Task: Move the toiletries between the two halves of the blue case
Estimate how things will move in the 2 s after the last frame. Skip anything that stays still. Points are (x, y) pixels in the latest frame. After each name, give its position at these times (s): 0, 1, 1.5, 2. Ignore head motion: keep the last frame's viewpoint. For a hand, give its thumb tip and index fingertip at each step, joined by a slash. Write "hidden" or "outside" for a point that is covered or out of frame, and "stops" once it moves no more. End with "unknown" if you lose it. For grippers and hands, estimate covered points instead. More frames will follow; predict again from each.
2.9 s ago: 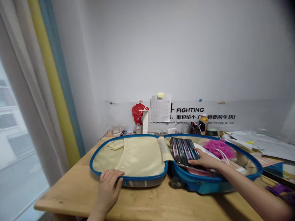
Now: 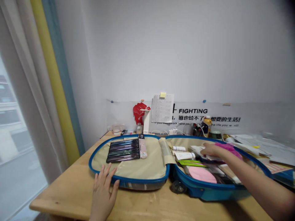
flat white packet: (200, 151) (108, 166) (115, 165) (115, 165)
magenta bath pouf: (229, 150) (229, 150) (229, 150) (216, 154)
left hand: (115, 180)/(116, 168) (116, 179)/(108, 165) (115, 179)/(114, 166) (116, 179)/(114, 166)
right hand: (196, 146)/(198, 146) (113, 174)/(114, 165) (158, 138)/(159, 135) (203, 141)/(207, 140)

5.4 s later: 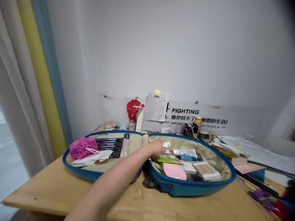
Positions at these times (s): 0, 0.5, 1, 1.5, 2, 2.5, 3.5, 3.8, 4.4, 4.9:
white squeeze tube: (165, 145) (111, 144) (122, 161) (116, 159) stops
thin pink toothbrush: hidden hidden hidden hidden (168, 156) (134, 149) (120, 161) (120, 161) (120, 161) hidden
green toothbrush: (170, 161) (170, 161) (170, 161) (170, 161) (170, 161) (170, 161) (170, 161) (165, 158) (133, 149) (115, 164)
left hand: (166, 150)/(164, 146) (113, 145)/(114, 143) (121, 165)/(126, 160) (104, 168)/(111, 160) (92, 179)/(97, 165) stops

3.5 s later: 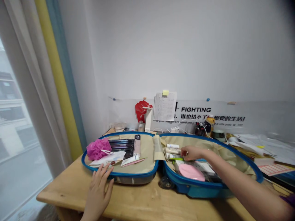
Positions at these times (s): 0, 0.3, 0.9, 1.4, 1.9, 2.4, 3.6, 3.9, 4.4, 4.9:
green toothbrush: (177, 159) (181, 159) (149, 150) (133, 164) (137, 163) stops
pink toothbrush: hidden hidden hidden hidden hidden (188, 159) (133, 167) (135, 166) stops
right hand: (186, 161)/(182, 158) (190, 164)/(183, 160) (159, 146)/(152, 145) (146, 162)/(138, 163) (182, 157)/(185, 157) (184, 160)/(188, 162) (145, 164)/(137, 170) (165, 135)/(159, 136) (176, 152)/(176, 149) (175, 152)/(176, 150)

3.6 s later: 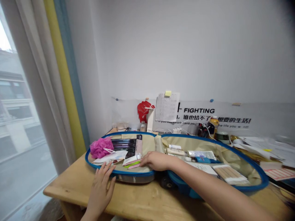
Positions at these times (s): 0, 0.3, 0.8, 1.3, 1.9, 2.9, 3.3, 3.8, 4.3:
cream-colored tube: (176, 152) (176, 152) (176, 152) (173, 151) (167, 133) (142, 153) stops
small white bottle: (175, 147) (175, 147) (175, 147) (175, 147) (175, 147) (175, 147) (174, 147) (170, 136) (143, 146)
right hand: (147, 164)/(138, 169) (167, 136)/(161, 136) (178, 153)/(178, 150) (177, 153)/(178, 151) (170, 136)/(168, 138) (163, 137)/(164, 136) (175, 149)/(175, 146) (171, 139)/(171, 137) (144, 147)/(145, 143)

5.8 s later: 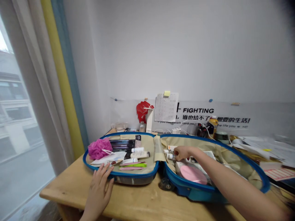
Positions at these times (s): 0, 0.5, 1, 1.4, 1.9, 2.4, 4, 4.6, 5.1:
small clear bottle with white cap: (171, 157) (146, 140) (140, 145) (138, 146) stops
small peach and white bottle: (172, 148) (172, 148) (172, 148) (172, 148) (172, 147) (145, 134) (139, 143) stops
clear spray bottle: (169, 152) (169, 152) (169, 152) (169, 152) (169, 152) hidden (173, 152) (151, 130) (119, 151)
right hand: (174, 158)/(175, 157) (147, 140)/(147, 137) (140, 145)/(140, 142) (166, 135)/(167, 135) (171, 148)/(172, 146) (147, 135)/(148, 133) (172, 148)/(173, 147) (155, 133)/(155, 132) (121, 153)/(121, 149)

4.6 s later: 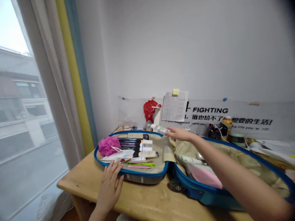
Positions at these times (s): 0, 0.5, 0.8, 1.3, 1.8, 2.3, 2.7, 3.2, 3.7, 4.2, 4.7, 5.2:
clear spray bottle: (161, 130) (128, 149) (129, 151) (129, 151) (129, 151) (129, 151) (129, 151) (129, 151) (129, 151) (129, 151) (129, 151) hidden
white and pale green bottle: (189, 160) (189, 160) (189, 160) (189, 160) (183, 155) (154, 134) (131, 144) (128, 146) (130, 146) (130, 146) (130, 146) hidden
silvery blue tube with white cap: (214, 157) (214, 157) (214, 157) (214, 157) (214, 157) (214, 157) (214, 157) (214, 157) (214, 157) (204, 155) (185, 130) (117, 151)
right hand: (165, 133)/(164, 132) (129, 151)/(129, 148) (134, 143)/(133, 139) (182, 155)/(183, 154) (182, 156)/(184, 155) (157, 136)/(155, 133) (131, 145)/(131, 141) (129, 147)/(129, 144) (183, 142)/(184, 141) (192, 151)/(193, 150) (177, 127)/(173, 121) (116, 152)/(117, 147)

